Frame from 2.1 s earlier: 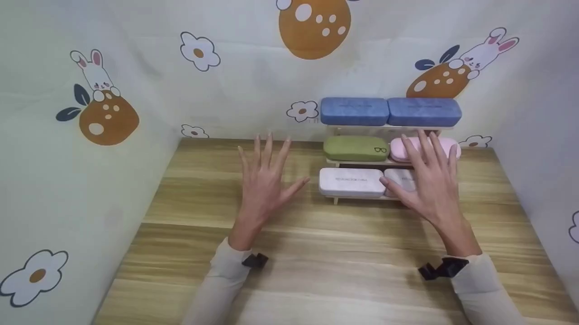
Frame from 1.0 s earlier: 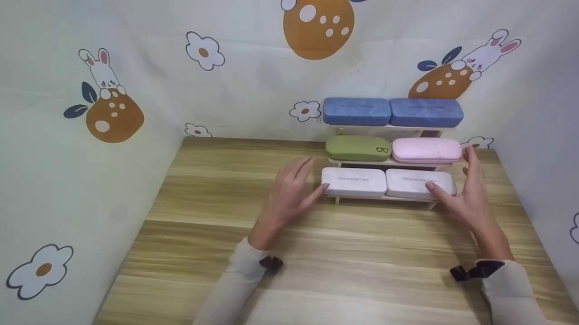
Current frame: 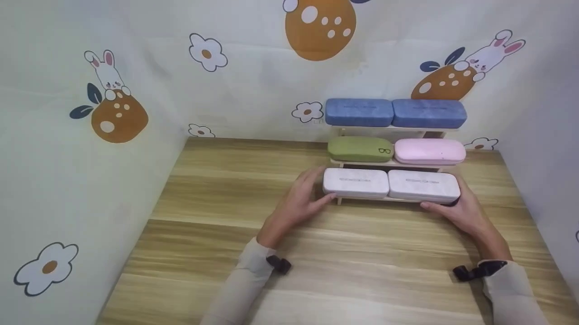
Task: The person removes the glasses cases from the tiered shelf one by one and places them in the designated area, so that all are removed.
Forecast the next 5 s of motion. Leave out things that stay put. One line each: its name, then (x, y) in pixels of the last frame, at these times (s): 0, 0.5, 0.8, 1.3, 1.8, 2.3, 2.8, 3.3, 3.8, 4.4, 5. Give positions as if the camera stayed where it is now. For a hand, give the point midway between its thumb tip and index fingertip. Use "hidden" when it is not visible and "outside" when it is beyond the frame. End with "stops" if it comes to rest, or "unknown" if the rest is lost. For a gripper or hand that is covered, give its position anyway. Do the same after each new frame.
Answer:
white glasses case: (356, 182) (356, 182) (356, 182) (355, 182) (350, 183) (343, 179) (335, 175) (317, 168) (302, 165) (292, 163) (301, 153)
left hand: (327, 182) (330, 182) (329, 182) (329, 183) (324, 182) (317, 179) (307, 174) (290, 167) (275, 165) (268, 163) (279, 154)

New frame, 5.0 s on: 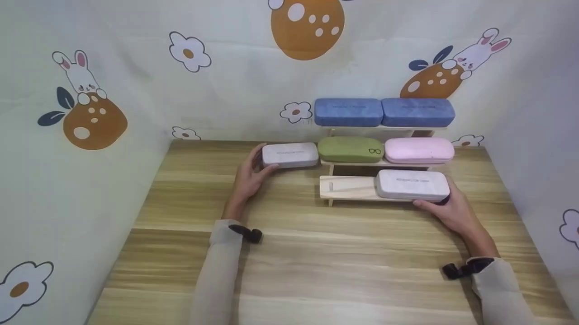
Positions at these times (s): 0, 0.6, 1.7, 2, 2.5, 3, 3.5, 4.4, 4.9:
left hand: (268, 156) (267, 152) (268, 148) (268, 149) (267, 152) (271, 142) (315, 145) (367, 183) (374, 188)

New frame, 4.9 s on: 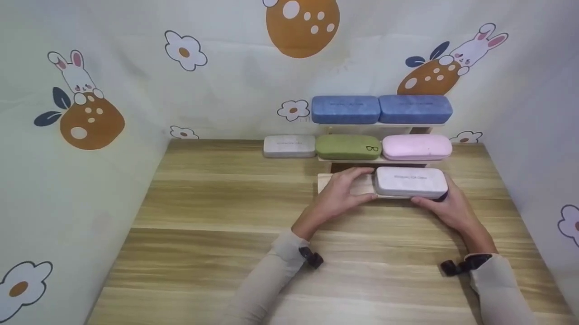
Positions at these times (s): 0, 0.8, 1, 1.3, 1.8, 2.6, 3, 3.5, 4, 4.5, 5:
white glasses case: (411, 181) (410, 182) (410, 182) (410, 183) (409, 187) (400, 189) (392, 190) (378, 183) (364, 174) (348, 167) (322, 154)
left hand: (371, 185) (380, 182) (383, 183) (383, 185) (383, 190) (375, 193) (367, 192) (348, 181) (331, 173) (316, 167) (291, 158)

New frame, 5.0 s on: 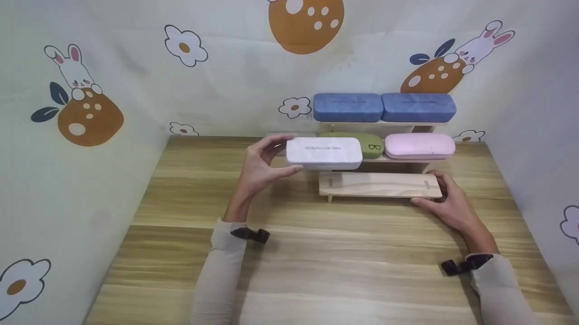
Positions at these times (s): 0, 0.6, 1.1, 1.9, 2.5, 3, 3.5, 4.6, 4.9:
white glasses case: (324, 153) (301, 146) (281, 146) (257, 143) (243, 145) (235, 148) (233, 150) (238, 144) (239, 144)
left hand: (292, 157) (270, 152) (250, 153) (230, 149) (216, 150) (208, 153) (208, 155) (212, 149) (213, 148)

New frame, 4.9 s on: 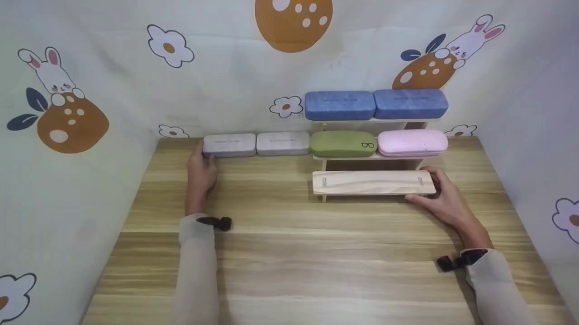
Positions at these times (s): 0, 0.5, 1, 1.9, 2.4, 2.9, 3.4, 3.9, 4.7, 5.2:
green glasses case: (344, 144) (344, 144) (344, 144) (344, 144) (344, 144) (343, 143) (343, 143) (342, 143) (337, 149) (334, 151)
left hand: (204, 150) (200, 141) (234, 130) (287, 138) (302, 144) (316, 147) (323, 148) (323, 149) (316, 155) (312, 157)

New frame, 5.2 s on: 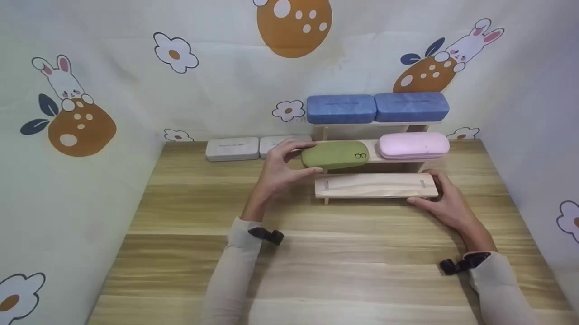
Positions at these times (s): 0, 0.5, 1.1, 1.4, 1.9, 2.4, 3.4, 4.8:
green glasses case: (336, 154) (326, 156) (314, 155) (309, 155) (301, 152) (292, 152) (281, 155) (287, 165)
left hand: (313, 160) (304, 160) (290, 160) (283, 159) (277, 157) (267, 158) (260, 161) (266, 169)

